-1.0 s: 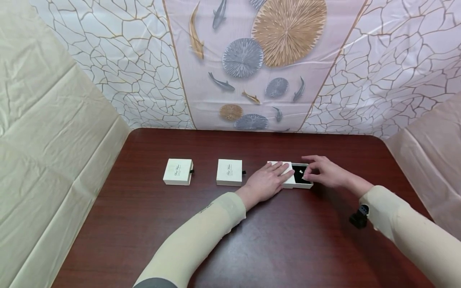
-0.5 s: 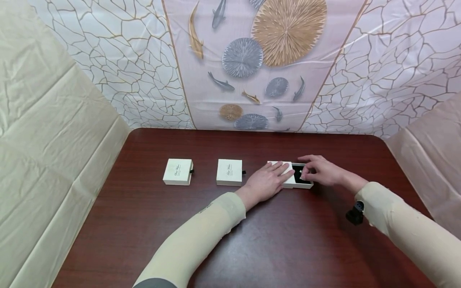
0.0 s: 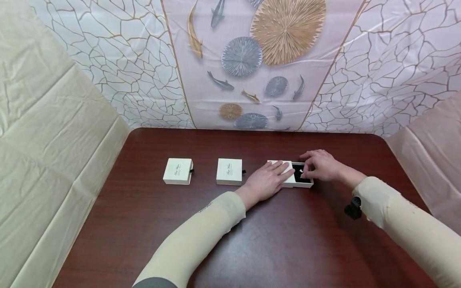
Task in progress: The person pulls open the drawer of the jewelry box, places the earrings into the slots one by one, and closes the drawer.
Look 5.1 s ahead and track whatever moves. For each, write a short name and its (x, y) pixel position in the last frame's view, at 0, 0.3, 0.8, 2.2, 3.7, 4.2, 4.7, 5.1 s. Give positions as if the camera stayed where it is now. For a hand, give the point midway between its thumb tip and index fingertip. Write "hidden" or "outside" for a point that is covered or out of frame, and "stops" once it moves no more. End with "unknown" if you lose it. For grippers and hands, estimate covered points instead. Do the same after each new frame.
right hand: (308, 176) (308, 175) (308, 175) (320, 168) (315, 176) (313, 176) (306, 175) (303, 175)

